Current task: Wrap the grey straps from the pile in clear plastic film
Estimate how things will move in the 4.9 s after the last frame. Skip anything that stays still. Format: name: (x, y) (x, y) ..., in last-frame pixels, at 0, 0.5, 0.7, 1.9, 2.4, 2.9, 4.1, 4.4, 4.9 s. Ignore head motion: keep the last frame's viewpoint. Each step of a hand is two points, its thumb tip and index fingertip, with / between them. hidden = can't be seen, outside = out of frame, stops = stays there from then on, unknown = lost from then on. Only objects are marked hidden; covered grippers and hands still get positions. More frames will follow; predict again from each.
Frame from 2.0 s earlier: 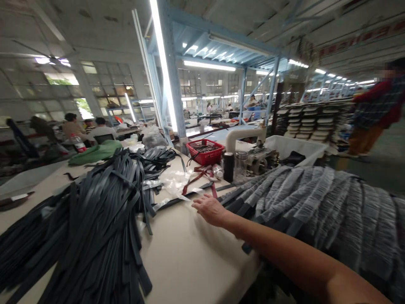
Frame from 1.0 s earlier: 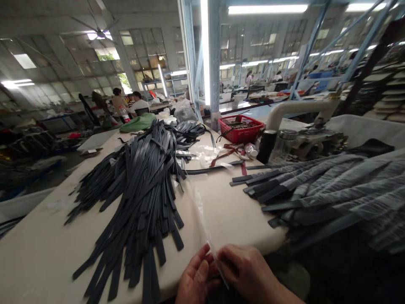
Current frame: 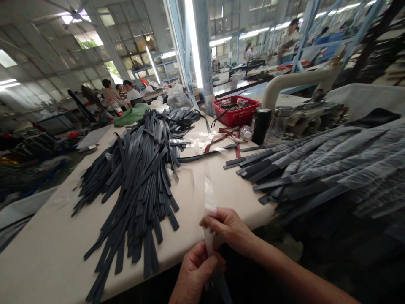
clear plastic film sleeve: (209, 211) (199, 230) (202, 238) (176, 243) outside outside outside outside outside
left hand: (215, 253)/(217, 245) (207, 248)/(211, 248) (211, 264)/(215, 262) unknown
right hand: (202, 220)/(201, 229) (193, 217)/(202, 229) (196, 203)/(197, 210) (193, 188)/(191, 193) (127, 201)/(120, 196) (111, 230)/(115, 224) (116, 280)/(130, 278) stops

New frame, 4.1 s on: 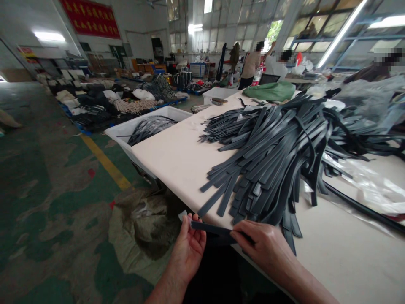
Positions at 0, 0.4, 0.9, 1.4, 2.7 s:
clear plastic film sleeve: (184, 217) (180, 219) (183, 219) (186, 228) (150, 193)
grey strap: (218, 231) (219, 230) (219, 232) (214, 233) (199, 173)
left hand: (187, 218)/(190, 217) (186, 219)/(188, 215) (188, 219)/(190, 215) (209, 232)/(212, 226) (162, 192)/(166, 188)
right hand: (232, 230)/(235, 239) (234, 233)/(238, 242) (234, 232)/(238, 242) (226, 229)/(230, 236) (371, 210)/(347, 198)

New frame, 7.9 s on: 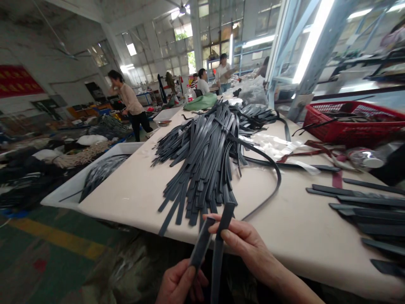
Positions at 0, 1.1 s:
clear plastic film sleeve: (200, 249) (189, 232)
grey strap: (215, 266) (200, 285)
left hand: (198, 265)/(205, 265) (193, 254)/(199, 258)
right hand: (222, 229)/(210, 233) (214, 241)/(204, 248)

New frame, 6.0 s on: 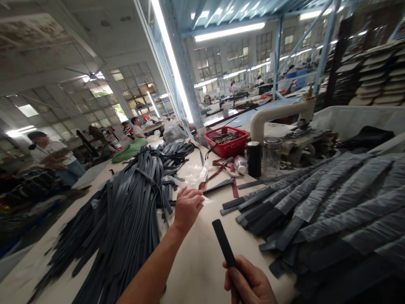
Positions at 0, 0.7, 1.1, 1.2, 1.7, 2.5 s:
grey strap: (227, 249) outside outside outside (196, 298) outside
clear plastic film sleeve: (197, 191) (166, 260) (177, 274) (177, 274) (190, 272) (187, 269)
left hand: (204, 201)/(203, 202) outside outside outside outside outside
right hand: (231, 266)/(222, 268) outside outside outside outside outside

